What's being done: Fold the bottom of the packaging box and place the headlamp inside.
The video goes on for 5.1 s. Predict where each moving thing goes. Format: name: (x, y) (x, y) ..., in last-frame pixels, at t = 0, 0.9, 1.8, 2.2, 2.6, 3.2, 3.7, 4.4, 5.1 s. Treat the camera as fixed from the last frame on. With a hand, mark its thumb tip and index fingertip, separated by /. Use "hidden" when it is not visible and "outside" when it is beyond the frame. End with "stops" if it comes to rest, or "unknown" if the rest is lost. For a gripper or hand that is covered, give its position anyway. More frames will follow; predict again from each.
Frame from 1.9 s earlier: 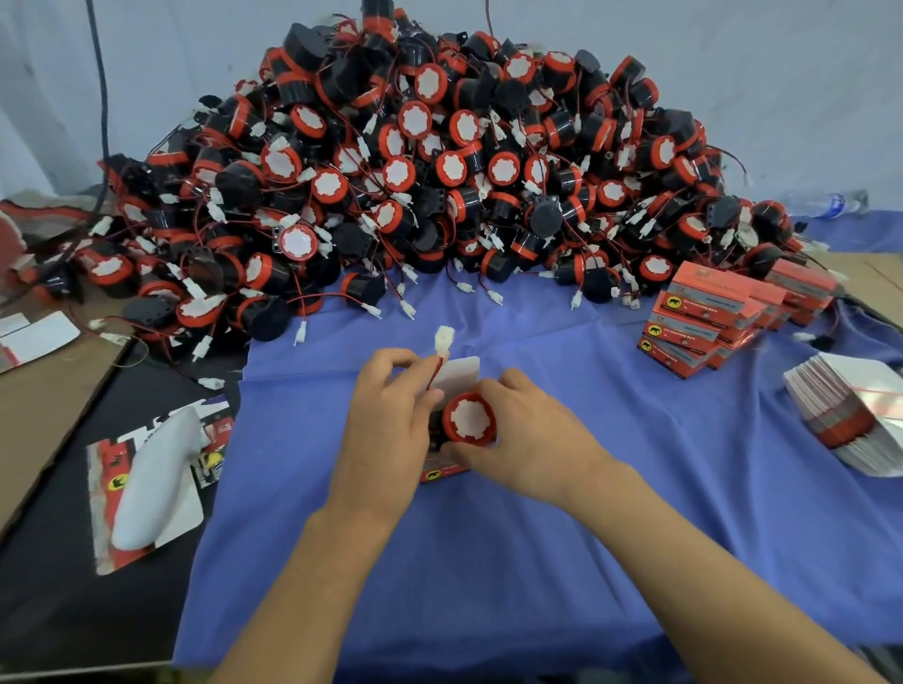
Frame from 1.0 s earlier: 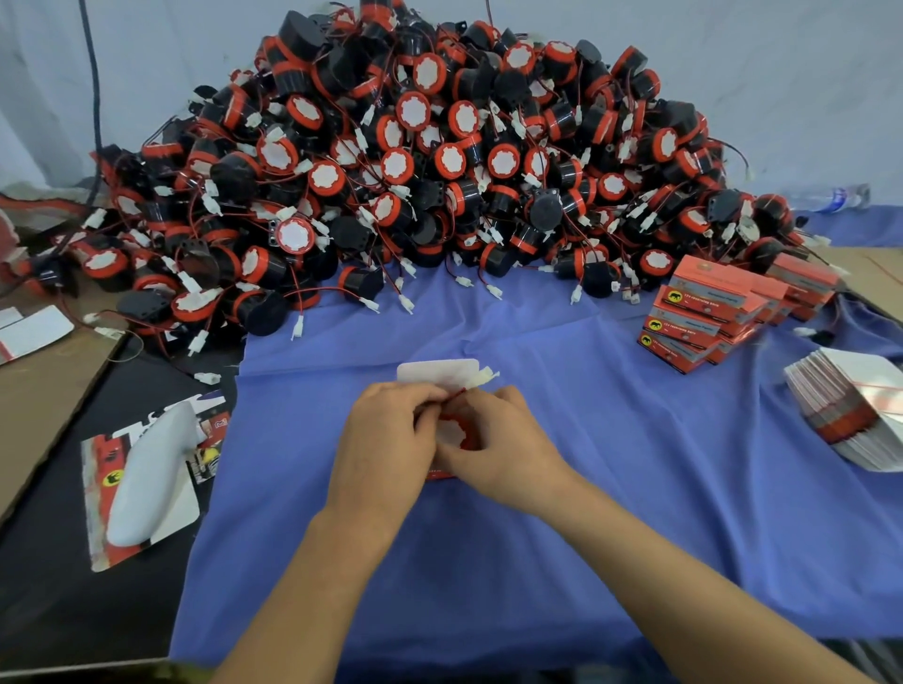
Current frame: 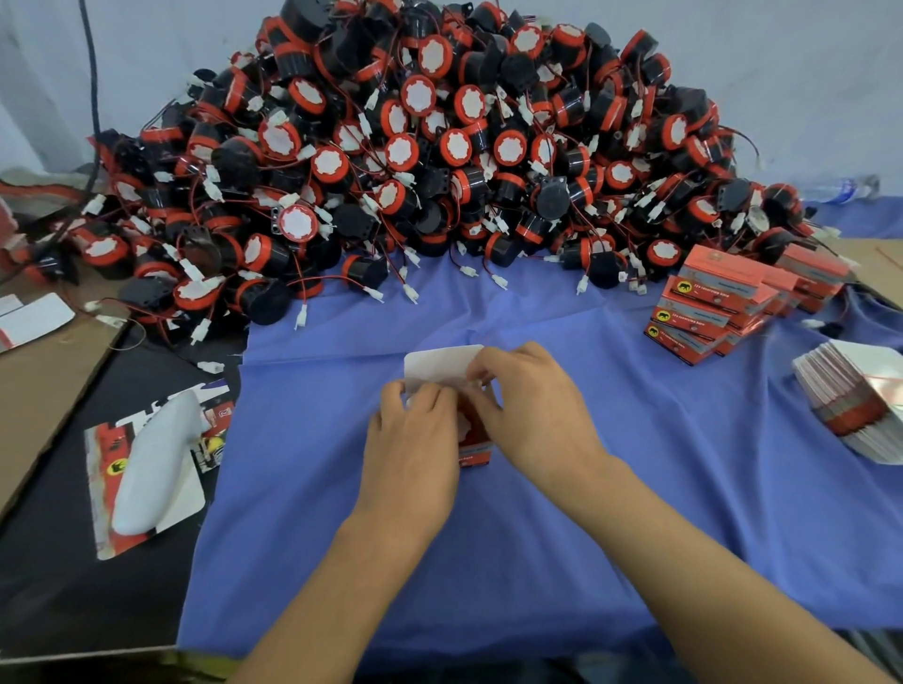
red packaging box: (467, 437) (451, 429) (458, 437) (455, 432) (455, 427) (458, 423) (456, 417) (488, 398) (740, 361)
left hand: (429, 431)/(455, 411) (440, 405)/(423, 397) (426, 430)/(431, 413) (423, 441)/(433, 423) (429, 439)/(443, 402) (447, 445)/(453, 422) (445, 442)/(451, 417) (488, 419)/(461, 407) (699, 390)/(712, 356)
right hand: (472, 379)/(472, 371) (490, 420)/(479, 430) (491, 424)/(475, 411) (479, 440)/(472, 406) (476, 427)/(473, 391) (487, 424)/(473, 399) (476, 433)/(471, 403) (517, 425)/(517, 393) (726, 389)/(778, 361)

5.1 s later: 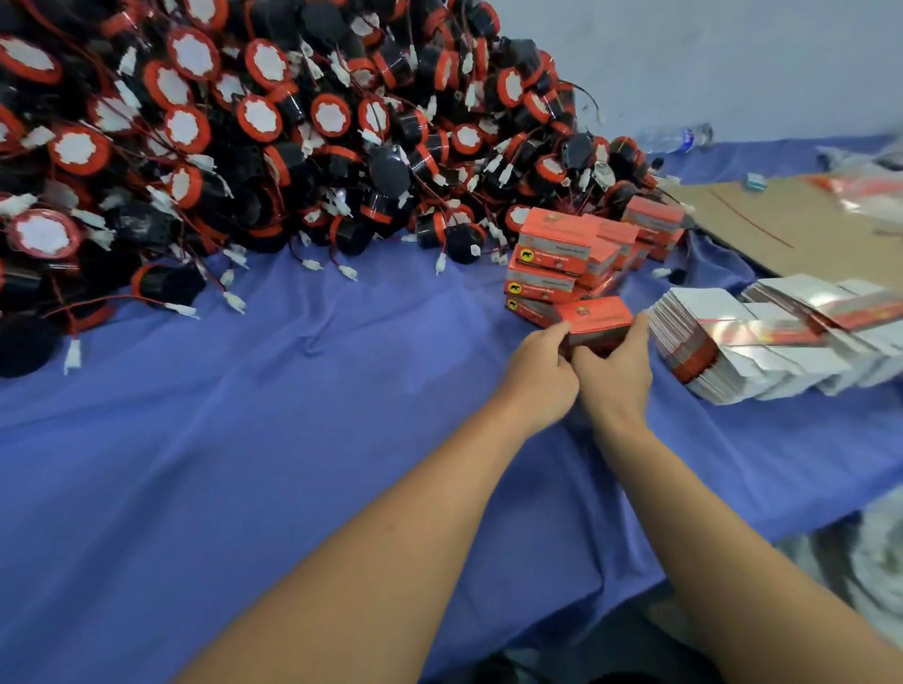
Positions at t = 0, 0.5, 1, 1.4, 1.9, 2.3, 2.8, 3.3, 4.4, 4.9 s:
red packaging box: hidden hidden (755, 330) (770, 329) (506, 344) (242, 392) (245, 412) (252, 407) (205, 429) (227, 462)
left hand: (552, 363)/(564, 323) (583, 372)/(589, 323) (732, 382)/(745, 371) (703, 335)/(698, 331) (440, 360)/(446, 346) (194, 442)/(203, 392) (229, 498)/(180, 417) (240, 506)/(190, 405) (211, 485)/(135, 437) (154, 505)/(181, 464)
right hand: (579, 356)/(625, 318) (606, 356)/(635, 311) (742, 372)/(739, 357) (723, 383)/(717, 367) (520, 403)/(576, 331) (303, 432)/(303, 360) (313, 436)/(298, 373) (303, 456)/(297, 377) (266, 468)/(262, 389) (275, 450)/(298, 392)

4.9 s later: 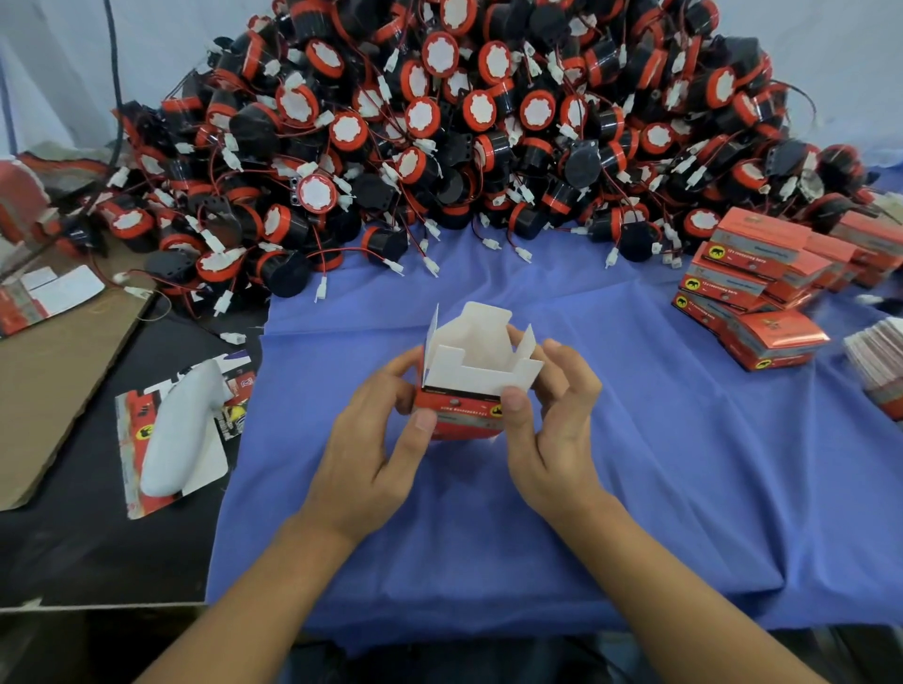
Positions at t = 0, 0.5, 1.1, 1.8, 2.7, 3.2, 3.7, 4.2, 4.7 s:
red packaging box: (473, 384) (463, 395) (460, 405) (455, 412) (459, 434) (461, 438) (459, 454) (467, 430) (466, 376)
left hand: (423, 402)/(427, 380) (432, 411)/(401, 350) (428, 413)/(430, 364) (422, 413)/(419, 377) (428, 420)/(428, 375) (435, 425)/(424, 366) (459, 439)/(439, 433) (465, 445)/(439, 371) (440, 404)/(425, 343)
right hand: (513, 382)/(538, 339) (502, 387)/(502, 363) (484, 400)/(489, 371) (477, 400)/(484, 364) (477, 403)/(477, 381) (480, 405)/(465, 395) (476, 417)/(473, 431) (488, 410)/(490, 381) (482, 405)/(505, 363)

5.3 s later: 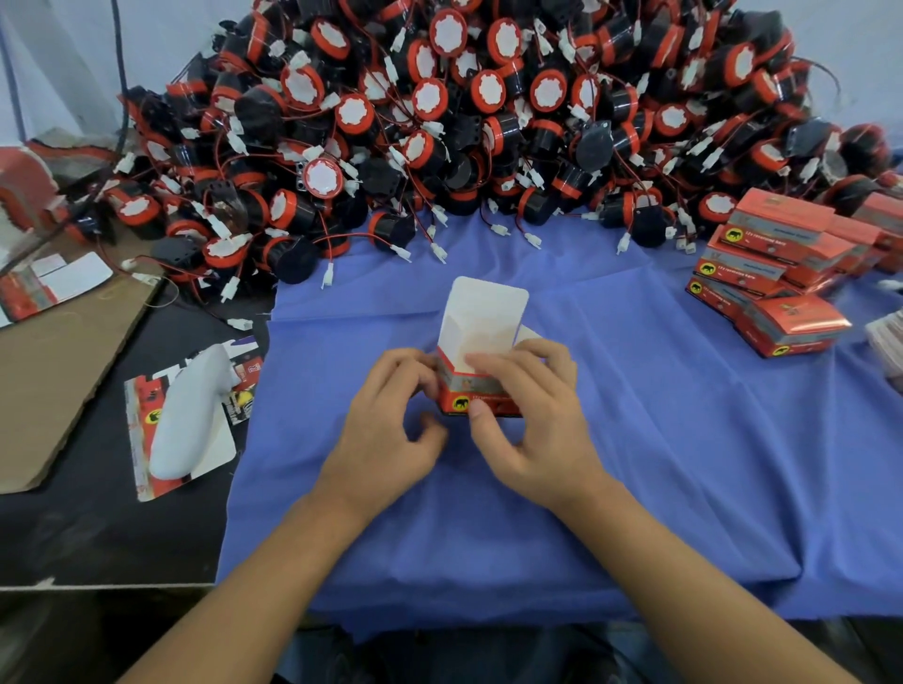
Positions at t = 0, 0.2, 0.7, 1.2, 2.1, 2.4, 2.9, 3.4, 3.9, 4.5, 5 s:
red and black headlamp with wire: (392, 228) (392, 228) (392, 228) (392, 228) (400, 219) (402, 214) (452, 209) (483, 308) (465, 337) (474, 364) (471, 358)
left hand: (425, 412)/(431, 398) (467, 417)/(443, 374) (464, 409)/(434, 362) (381, 318)/(394, 306) (405, 232)/(371, 216) (412, 231)/(395, 206) (475, 241)/(465, 199) (512, 343)/(491, 287) (461, 383)/(461, 349) (471, 384)/(473, 377) (448, 405)/(480, 376)
right hand: (480, 397)/(475, 362) (467, 393)/(475, 413) (455, 389)/(466, 405) (583, 319)/(560, 304) (425, 241)/(413, 239) (429, 230)/(428, 224) (479, 233)/(472, 192) (545, 266)/(534, 260) (529, 290)/(543, 285) (517, 328)/(520, 328) (493, 323)/(489, 320)

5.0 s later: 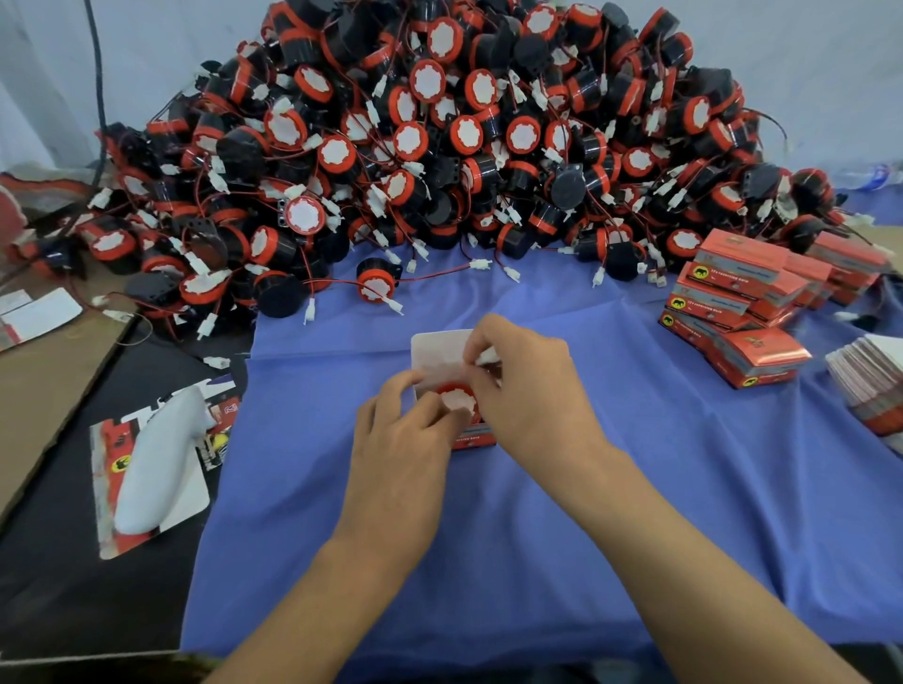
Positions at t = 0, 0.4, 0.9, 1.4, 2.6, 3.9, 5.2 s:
red packaging box: (459, 409) (443, 393) (447, 380) (445, 386) (440, 400) (456, 433) (451, 424)
left hand: (431, 445)/(463, 415) (435, 448)/(455, 422) (422, 458)/(458, 429) (419, 452)/(448, 430) (417, 443)/(423, 382) (432, 436)/(425, 392) (439, 433)/(437, 430)
right hand: (476, 362)/(471, 360) (451, 388)/(446, 401) (430, 382)/(433, 409) (434, 388)/(448, 425) (439, 415)/(425, 417) (497, 412)/(474, 416) (478, 432)/(459, 399)

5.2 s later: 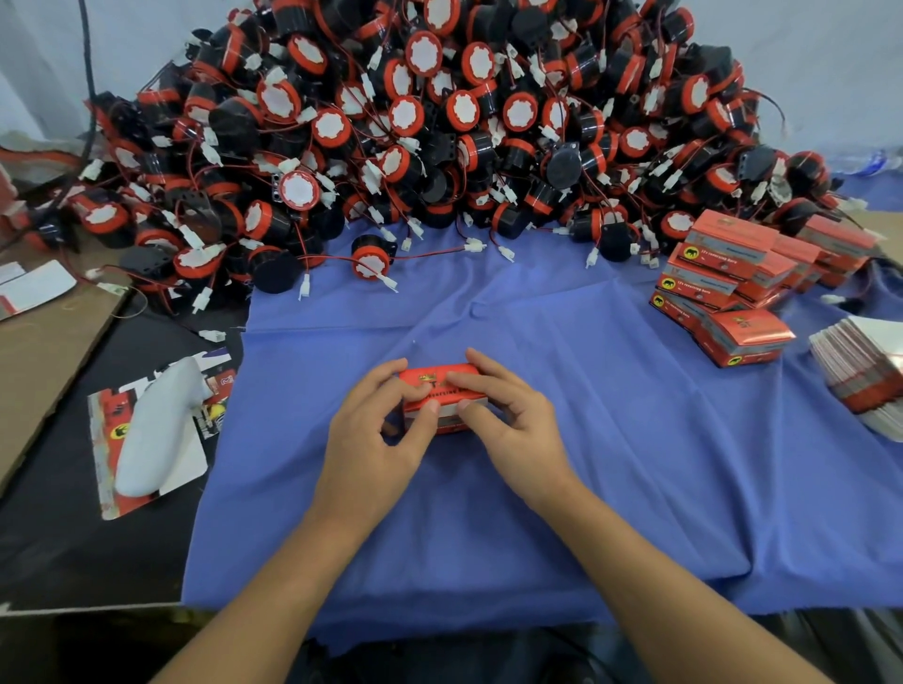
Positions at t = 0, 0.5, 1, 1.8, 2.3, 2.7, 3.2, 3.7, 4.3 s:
red packaging box: (443, 396) (436, 391) (433, 388) (433, 389) (433, 388) (489, 371) (763, 305) stops
left hand: (431, 405)/(428, 402) (411, 405)/(430, 391) (415, 417)/(421, 399) (392, 437)/(419, 406) (388, 439)/(420, 412) (449, 395)/(471, 366) (747, 370)/(770, 308) (841, 384)/(872, 357) outside/(902, 389)
right hand: (469, 404)/(450, 372) (460, 402)/(462, 389) (448, 406)/(457, 404) (463, 406)/(457, 413) (458, 407)/(453, 415) (508, 390)/(516, 359) (776, 339)/(804, 300) (862, 366)/(893, 335) outside

